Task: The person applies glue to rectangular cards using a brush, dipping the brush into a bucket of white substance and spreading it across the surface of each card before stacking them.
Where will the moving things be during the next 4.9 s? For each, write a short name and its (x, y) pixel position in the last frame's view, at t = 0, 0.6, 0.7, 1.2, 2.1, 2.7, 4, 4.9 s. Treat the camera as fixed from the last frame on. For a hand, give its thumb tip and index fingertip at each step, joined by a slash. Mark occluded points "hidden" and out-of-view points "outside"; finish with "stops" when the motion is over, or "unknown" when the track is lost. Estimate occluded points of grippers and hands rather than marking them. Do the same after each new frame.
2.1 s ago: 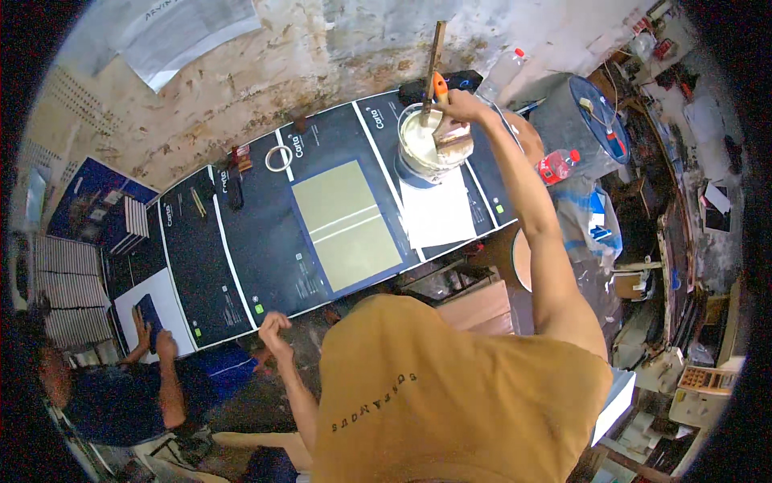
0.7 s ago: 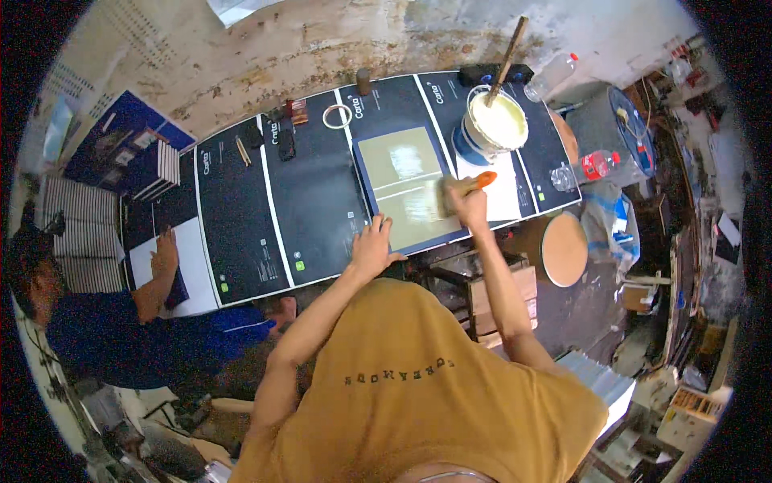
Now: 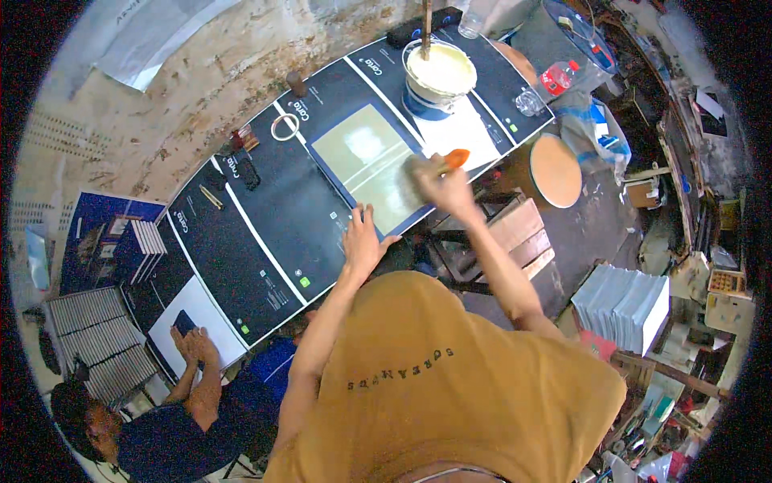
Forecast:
wide glue brush with orange-tipped handle: (434, 169) (442, 156) (454, 136) (384, 85) (363, 69) (350, 112) (349, 81) (433, 114)
right hand: (419, 171)/(431, 173) (429, 155)/(439, 160) (435, 133)/(446, 138) (370, 95)/(379, 87) (357, 81)/(361, 73) (353, 114)/(351, 108) (347, 88)/(351, 79) (413, 119)/(421, 122)

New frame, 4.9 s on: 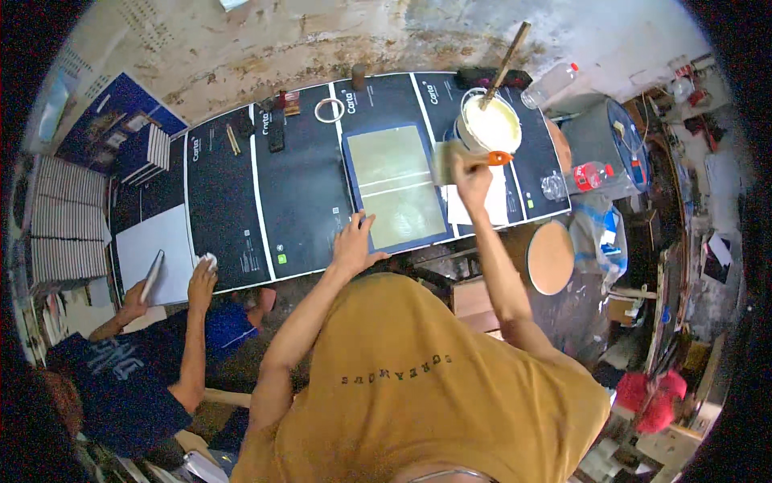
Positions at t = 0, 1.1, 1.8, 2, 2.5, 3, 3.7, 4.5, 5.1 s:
wide glue brush with orange-tipped handle: (468, 161) (475, 223) (440, 134) (433, 93) (399, 67) (424, 154) (396, 129) (447, 137) (460, 170)
right hand: (449, 157)/(454, 162) (475, 222)/(486, 226) (438, 136)/(440, 129) (432, 103)/(430, 95) (390, 73)/(395, 66) (412, 154)/(423, 147) (383, 137)/(387, 128) (438, 138)/(447, 135) (453, 168)/(464, 169)

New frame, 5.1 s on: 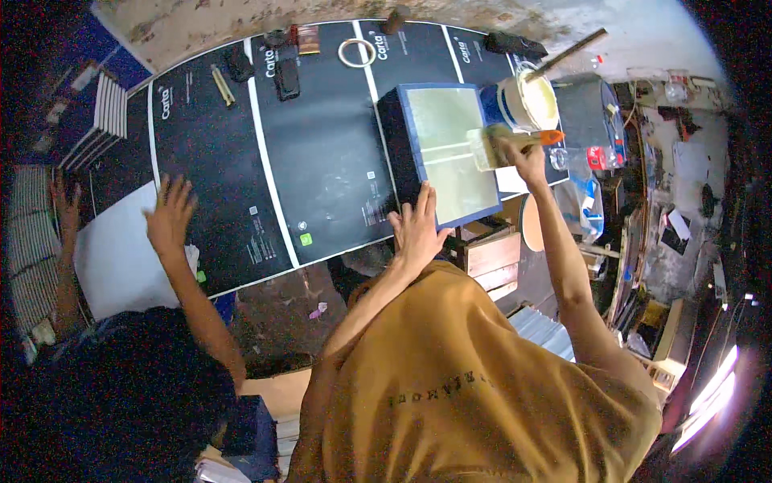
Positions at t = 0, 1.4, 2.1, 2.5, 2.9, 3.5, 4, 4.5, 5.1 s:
wide glue brush with orange-tipped handle: (511, 144) (579, 133) (448, 141) (442, 156) (436, 204) (462, 238) (461, 245) (472, 231) (470, 211)
left hand: (447, 231)/(429, 190) (420, 113)/(413, 115) (464, 87)/(419, 94) (470, 95)/(422, 95) (465, 96)/(427, 95) stops
right hand: (507, 142)/(513, 142) (579, 131)/(571, 121) (441, 162)/(440, 146) (434, 169)/(429, 155) (445, 213)/(436, 201) (458, 245)/(444, 228) (465, 239)/(452, 224) (465, 229)/(455, 218) (471, 223)/(462, 208)

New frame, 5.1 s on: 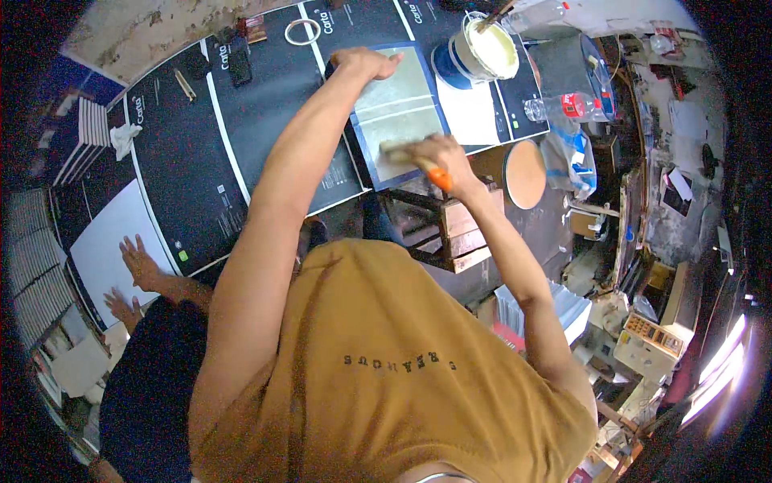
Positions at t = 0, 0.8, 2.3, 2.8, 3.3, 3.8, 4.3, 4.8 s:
wide glue brush with orange-tipped handle: (417, 161) (444, 142) (405, 10) (522, 115) (472, 152) (538, 175) (559, 62) (491, 43)
blue-edged cover card with olive panels: (397, 111) (397, 111) (397, 111) (397, 111) (398, 108) (240, 169) (199, 203) (199, 203)
left hand: (400, 56)/(372, 57) (393, 59)/(369, 60) (393, 165)/(361, 133) (365, 128)/(336, 122) (353, 113)/(339, 119) (214, 182)/(202, 188) (139, 254)/(128, 266) (275, 301)/(272, 307)
right hand: (420, 173)/(409, 159) (444, 150)/(436, 145) (396, 26)/(404, 25) (513, 105)/(513, 109) (466, 146)/(471, 146) (543, 167)/(539, 169) (565, 61)/(560, 58) (494, 39)/(497, 40)

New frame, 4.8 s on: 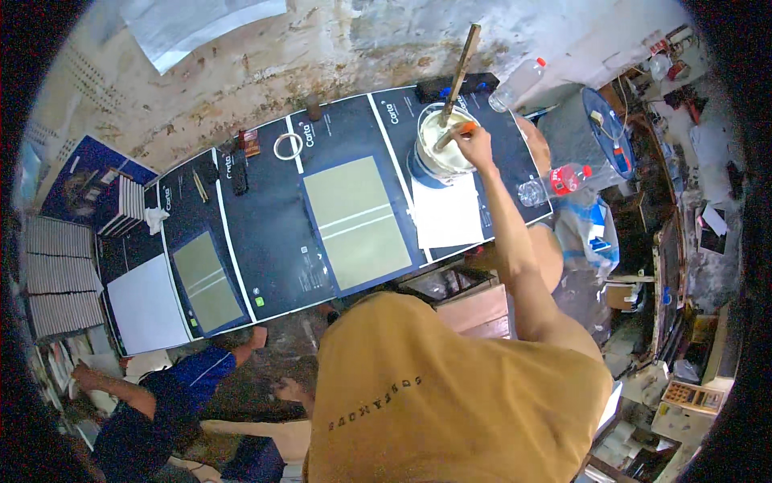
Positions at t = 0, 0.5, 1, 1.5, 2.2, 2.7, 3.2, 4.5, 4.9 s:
wide glue brush with orange-tipped handle: (456, 134) (457, 124) (399, 145) (504, 146) (461, 124) (409, 191) (478, 260) (403, 157) (385, 140)
left hand: (272, 375)/(269, 380) (281, 330)/(275, 328) (353, 285)/(334, 246) stops
right hand: (457, 129)/(463, 129) (448, 113)/(461, 118) (389, 146)/(393, 124) (499, 143)/(498, 148) (447, 116)/(459, 120) (403, 190)/(402, 173) (461, 250)/(464, 245) (388, 168)/(394, 160) (377, 148)/(385, 138)

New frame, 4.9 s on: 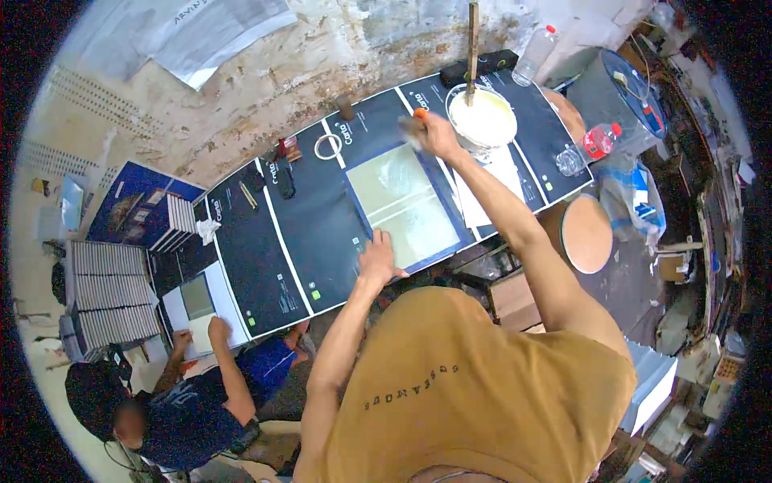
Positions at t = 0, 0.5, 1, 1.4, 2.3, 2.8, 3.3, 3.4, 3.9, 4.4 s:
wide glue brush with orange-tipped handle: (415, 127) (380, 106) (399, 141) (434, 158) (506, 219) (475, 217) (410, 169) (408, 141) (336, 134) (343, 169)
right hand: (409, 136)/(414, 126) (372, 125)/(375, 114) (398, 143)/(402, 133) (423, 164)/(428, 158) (484, 212)/(490, 214) (458, 222)/(468, 219) (416, 169)/(416, 160) (408, 144)/(410, 136) (346, 143)/(344, 137) (347, 169)/(343, 162)

